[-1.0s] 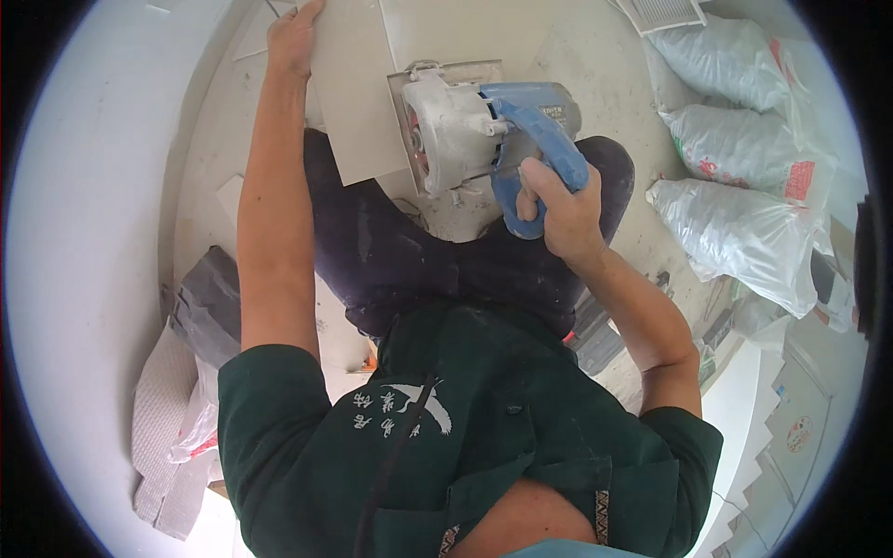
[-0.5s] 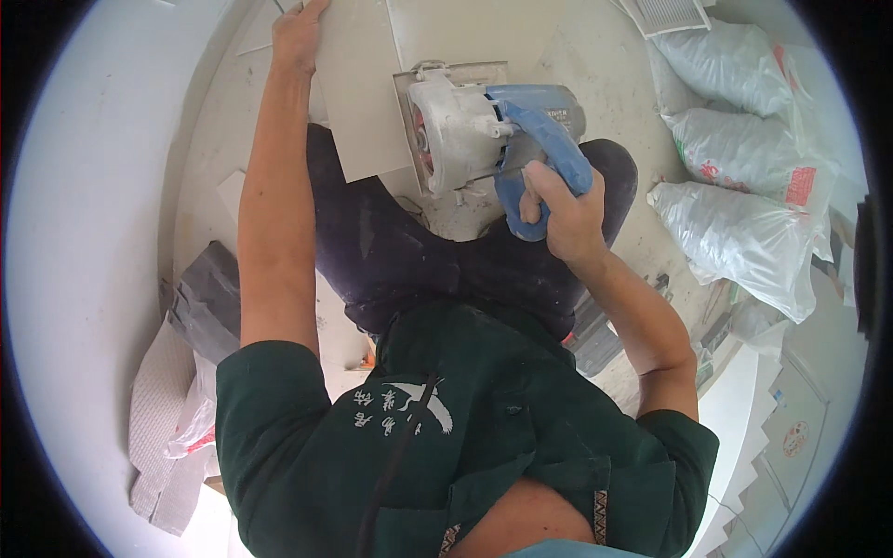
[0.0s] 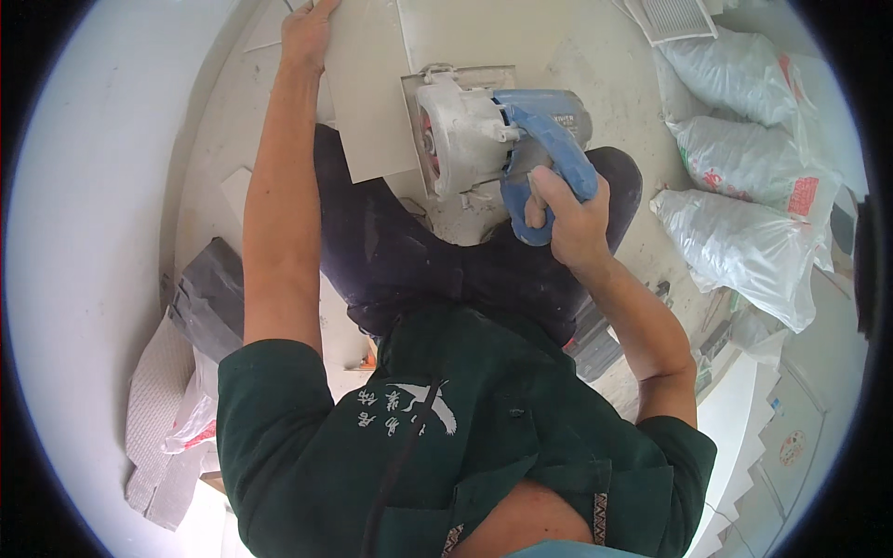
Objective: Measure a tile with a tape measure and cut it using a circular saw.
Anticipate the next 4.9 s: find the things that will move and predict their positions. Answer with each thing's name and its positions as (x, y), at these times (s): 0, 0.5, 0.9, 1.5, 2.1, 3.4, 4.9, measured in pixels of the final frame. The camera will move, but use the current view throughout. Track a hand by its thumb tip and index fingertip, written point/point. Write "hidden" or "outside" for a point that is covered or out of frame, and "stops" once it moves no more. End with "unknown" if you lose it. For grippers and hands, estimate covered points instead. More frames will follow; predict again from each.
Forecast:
blue and grey circular saw: (502, 141) (502, 132) (503, 138) (503, 151) (503, 157) (603, 96) (463, 32)
beige tile strip: (370, 78) (372, 81) (384, 82) (386, 84) (380, 84) (386, 67) (365, 100)
left hand: outside/(336, 3) outside/(317, 10) (340, 1)/(320, 15) outside/(334, 9) outside/(321, 10) (354, 31)/(358, 37) (330, 74)/(338, 69)
right hand: (537, 173)/(537, 182) (537, 174)/(540, 179) (540, 182)/(544, 191) (548, 176)/(549, 190) (545, 183)/(546, 200) (670, 135)/(657, 132) (495, 20)/(503, 31)

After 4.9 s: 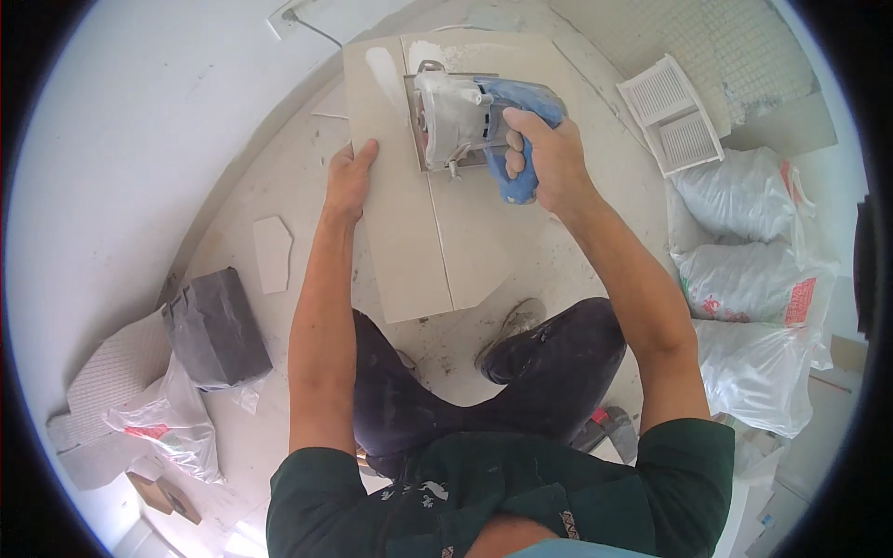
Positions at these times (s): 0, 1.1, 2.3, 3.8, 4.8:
blue and grey circular saw: (481, 121) (475, 135) (482, 174) (521, 179) (613, 168)
beige tile strip: (395, 174) (394, 167) (398, 162) (375, 151) (423, 133)
left hand: (373, 141)/(381, 141) (378, 128)/(382, 135) (381, 116)/(387, 125) (355, 110)/(360, 115) (430, 90)/(422, 101)
right hand: (508, 115)/(513, 126) (503, 125)/(507, 138) (524, 173)/(525, 179) (589, 189)/(577, 196) (669, 196)/(657, 197)

